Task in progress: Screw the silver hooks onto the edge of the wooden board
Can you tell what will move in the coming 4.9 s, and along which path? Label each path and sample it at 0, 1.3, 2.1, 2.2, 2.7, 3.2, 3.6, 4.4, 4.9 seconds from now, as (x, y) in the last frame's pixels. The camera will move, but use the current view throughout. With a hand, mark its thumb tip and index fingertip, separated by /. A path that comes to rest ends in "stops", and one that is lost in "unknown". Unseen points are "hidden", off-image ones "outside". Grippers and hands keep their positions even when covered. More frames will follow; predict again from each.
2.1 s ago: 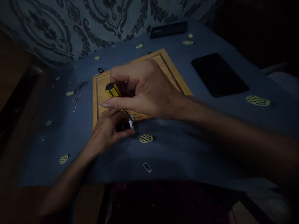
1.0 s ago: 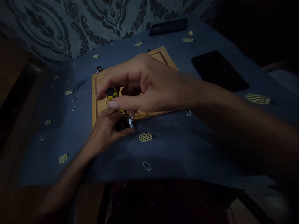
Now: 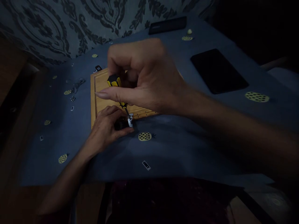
yellow and black screwdriver: (120, 95) (116, 98) (119, 86) (118, 89) (116, 96) stops
right hand: (91, 87)/(119, 86) (101, 103)/(126, 94) (95, 76)/(127, 73) (97, 83)/(124, 82) (98, 94)/(124, 91) (98, 95)/(124, 92) (99, 96)/(123, 93) (100, 99)/(119, 95) (99, 102)/(120, 94)

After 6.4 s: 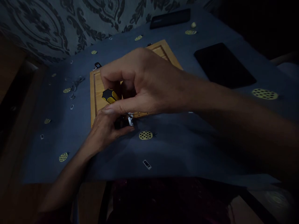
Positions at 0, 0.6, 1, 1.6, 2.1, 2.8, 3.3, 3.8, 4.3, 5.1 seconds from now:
yellow and black screwdriver: (114, 100) (112, 102) (112, 102) (111, 100) (111, 99) (113, 90) (113, 95) (113, 95) (112, 95) (113, 99)
right hand: (100, 109)/(123, 101) (109, 106)/(133, 104) (102, 112)/(124, 104) (100, 111)/(125, 101) (98, 109)/(122, 100) (96, 91)/(125, 84) (101, 97)/(121, 94) (101, 97)/(121, 94) (100, 99)/(122, 96) (104, 110)/(130, 101)

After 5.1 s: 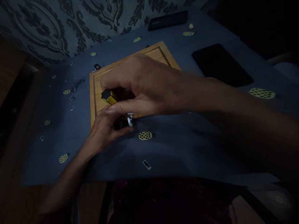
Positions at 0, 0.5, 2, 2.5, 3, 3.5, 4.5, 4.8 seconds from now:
yellow and black screwdriver: (112, 100) (108, 85) (117, 92) (117, 92) (117, 90) (116, 92) (114, 98) (114, 98)
right hand: (103, 111)/(129, 102) (95, 93)/(122, 86) (109, 94)/(130, 90) (109, 93)/(126, 94) (107, 91)/(123, 92) (105, 95)/(123, 95) (104, 105)/(110, 102) (102, 104)/(115, 98)

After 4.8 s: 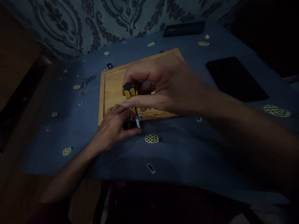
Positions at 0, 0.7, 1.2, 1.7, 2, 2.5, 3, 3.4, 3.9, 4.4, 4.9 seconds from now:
yellow and black screwdriver: (132, 97) (132, 96) (133, 97) (131, 93) (137, 85) (137, 90) (137, 90) (137, 89) (137, 86) (152, 89) (150, 90)
left hand: (141, 129)/(137, 118) (141, 128)/(136, 118) (142, 128)/(136, 117) (142, 129)/(136, 118) (143, 129)/(137, 119) (142, 129)/(137, 118) (142, 129)/(138, 117) (144, 132)/(137, 116) (117, 109)/(115, 105) (135, 141)/(135, 116) (135, 136)/(131, 119)
right hand: (120, 102)/(133, 97) (119, 99)/(137, 92) (116, 100)/(138, 90) (109, 94)/(137, 88) (114, 80)/(143, 78) (122, 85)/(143, 83) (125, 87)/(142, 85) (123, 87)/(143, 85) (120, 90)/(139, 84) (141, 85)/(158, 80) (159, 88)/(159, 80)

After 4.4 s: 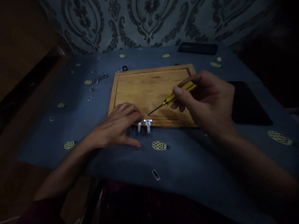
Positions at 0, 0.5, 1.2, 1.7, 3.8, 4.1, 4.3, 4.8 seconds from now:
yellow and black screwdriver: (173, 98) (166, 97) stops
left hand: (144, 146)/(145, 120) (142, 140)/(140, 122) (142, 137)/(139, 123) (144, 138)/(138, 122) unknown
right hand: (163, 92)/(180, 91) (173, 98)/(174, 90) (145, 134)/(146, 121) (146, 134)/(145, 121) (157, 108)/(154, 110) (158, 107)/(154, 109) (158, 107)/(156, 110) (159, 108)/(159, 113)

